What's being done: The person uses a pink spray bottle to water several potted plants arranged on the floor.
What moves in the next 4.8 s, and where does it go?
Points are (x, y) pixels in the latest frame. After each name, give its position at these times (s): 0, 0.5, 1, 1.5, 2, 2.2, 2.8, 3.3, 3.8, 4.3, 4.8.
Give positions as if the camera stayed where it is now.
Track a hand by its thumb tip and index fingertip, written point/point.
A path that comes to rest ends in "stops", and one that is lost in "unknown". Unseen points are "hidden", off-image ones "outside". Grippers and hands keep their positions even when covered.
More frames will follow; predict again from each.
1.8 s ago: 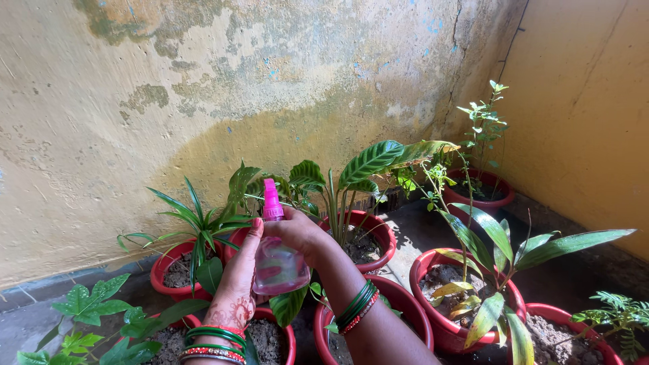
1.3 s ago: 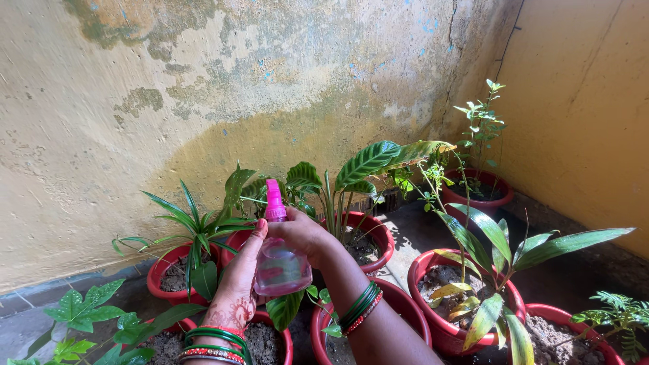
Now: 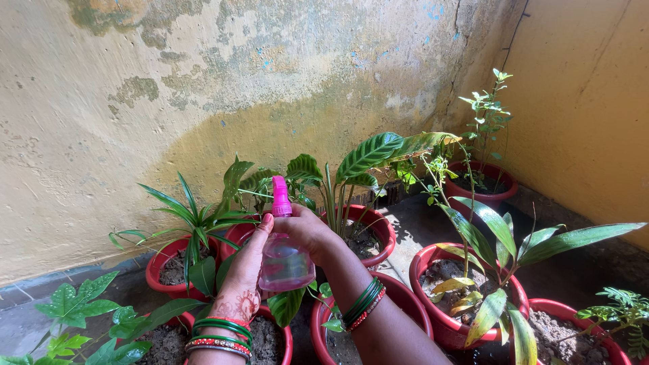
pink spray bottle: (285, 247) (286, 248) (286, 248) (288, 249) (286, 249) (284, 248) (262, 258) (231, 275) (222, 290) (214, 302) (212, 303)
right hand: (268, 223)/(268, 213) (270, 224)/(267, 213) (271, 224)/(266, 215) (271, 225)/(268, 214) (270, 224)/(269, 217) (266, 224)/(267, 215) (242, 238)/(244, 220) (202, 262)/(210, 236) (189, 278)/(198, 256) (183, 288)/(192, 266) (180, 288)/(193, 265)

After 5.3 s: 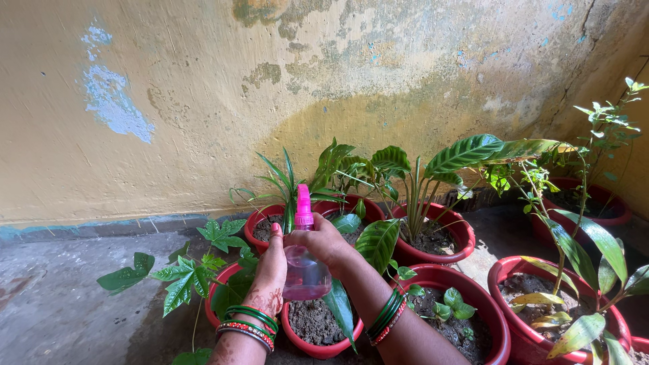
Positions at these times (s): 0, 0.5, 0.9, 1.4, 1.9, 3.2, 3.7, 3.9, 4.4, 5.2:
pink spray bottle: (305, 257) (306, 255) (308, 257) (309, 259) (310, 264) (297, 260) (298, 303) (300, 320) (293, 320) (290, 332)
left hand: (273, 225)/(302, 251) (273, 224)/(304, 253) (275, 225)/(306, 253) (276, 227)/(306, 256) (276, 230)/(307, 253) (257, 221)/(300, 242) (250, 265)/(267, 269) (256, 282)/(270, 280) (245, 293)/(270, 288) (232, 309)/(270, 311)
right hand: (285, 237)/(294, 223) (287, 237)/(295, 221) (289, 239)/(297, 224) (289, 240)/(297, 225) (291, 245)/(298, 230) (276, 242)/(288, 226) (279, 286)/(289, 264) (278, 305)/(289, 280) (265, 314)/(275, 277) (261, 327)/(260, 298)

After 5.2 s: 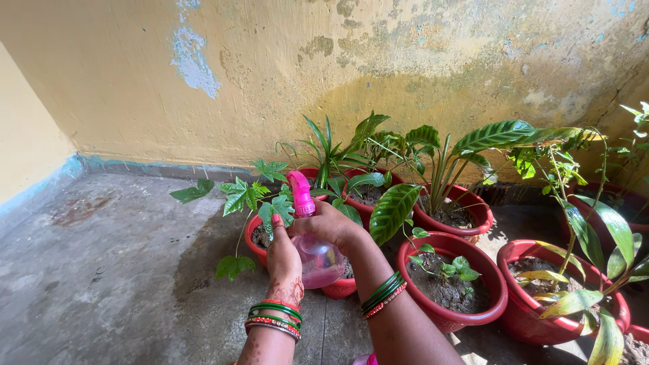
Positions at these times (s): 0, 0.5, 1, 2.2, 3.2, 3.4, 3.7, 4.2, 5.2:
pink spray bottle: (313, 243) (286, 248) (269, 247) (256, 251) (240, 260) (239, 260) (242, 260) (256, 257) (274, 269)
left hand: (272, 215)/(298, 231) (244, 221)/(271, 235) (226, 218)/(255, 230) (215, 223)/(245, 239) (194, 232)/(229, 240) (192, 232)/(228, 241) (197, 230)/(230, 243) (214, 227)/(247, 241) (234, 235)/(260, 251)
right hand: (293, 230)/(294, 214) (263, 232)/(264, 220) (245, 229)/(246, 219) (231, 234)/(238, 215) (211, 245)/(219, 226) (210, 246)/(217, 228) (213, 244)/(221, 222) (229, 242)/(237, 223) (251, 252)/(259, 235)

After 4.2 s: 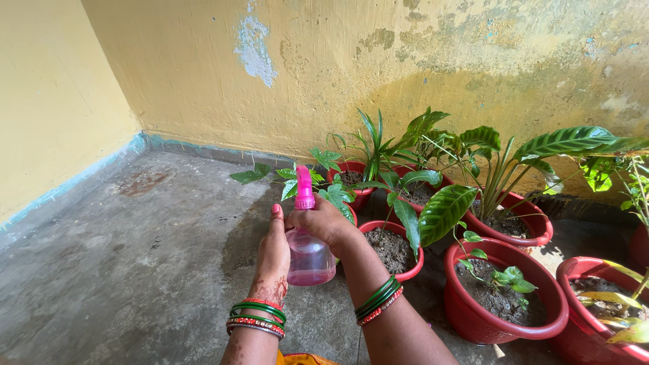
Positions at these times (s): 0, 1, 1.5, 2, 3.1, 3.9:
pink spray bottle: (308, 240) (322, 255) (325, 259) (327, 263) stops
left hand: (273, 208)/(299, 225) (289, 218)/(309, 237) (294, 221)/(312, 241) (298, 223)/(316, 245) stops
right hand: (287, 222)/(292, 206) (305, 235)/(311, 221) (308, 239)/(317, 224) (311, 242)/(318, 227) stops

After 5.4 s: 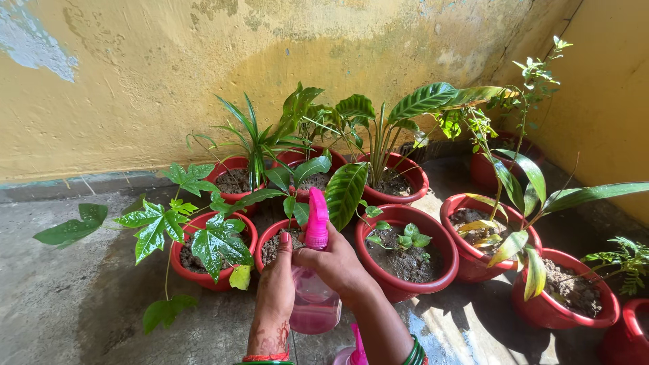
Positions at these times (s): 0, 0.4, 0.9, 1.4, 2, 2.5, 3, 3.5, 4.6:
pink spray bottle: (315, 277) (317, 281) (322, 264) (318, 267) (307, 261) (308, 255) (318, 240) (313, 241) (307, 257)
left hand: (281, 235)/(307, 250) (282, 232)/(315, 248) (274, 225)/(298, 217) (287, 210)/(281, 200) (274, 211)/(307, 231) (276, 207)/(308, 229) (295, 197)/(317, 213) (281, 201)/(305, 220) (268, 223)/(296, 235)
right hand: (296, 253)/(301, 231) (294, 258)/(298, 231) (296, 243)/(301, 224) (299, 240)/(299, 227) (288, 235)/(294, 222) (290, 230)/(300, 215) (303, 208)/(308, 203) (300, 219)/(302, 192) (285, 236)/(284, 225)

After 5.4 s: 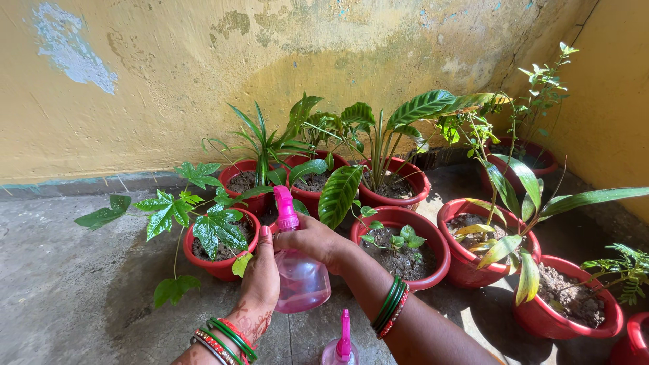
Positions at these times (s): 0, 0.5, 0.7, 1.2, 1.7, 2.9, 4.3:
pink spray bottle: (296, 260) (303, 267) (313, 272) (324, 275) (320, 255) (311, 235) (331, 228)
left hand: (261, 229)/(283, 239) (268, 235)/(290, 245) (278, 241)/(308, 263) (289, 243)/(315, 263) (285, 221)/(310, 235) (277, 208)/(302, 221) (308, 203)/(325, 219)
right hand: (273, 242)/(271, 232) (279, 250)/(282, 238) (288, 255)/(291, 240) (299, 256)/(300, 244) (299, 236)/(300, 220) (294, 216)/(295, 202) (318, 205)/(328, 198)

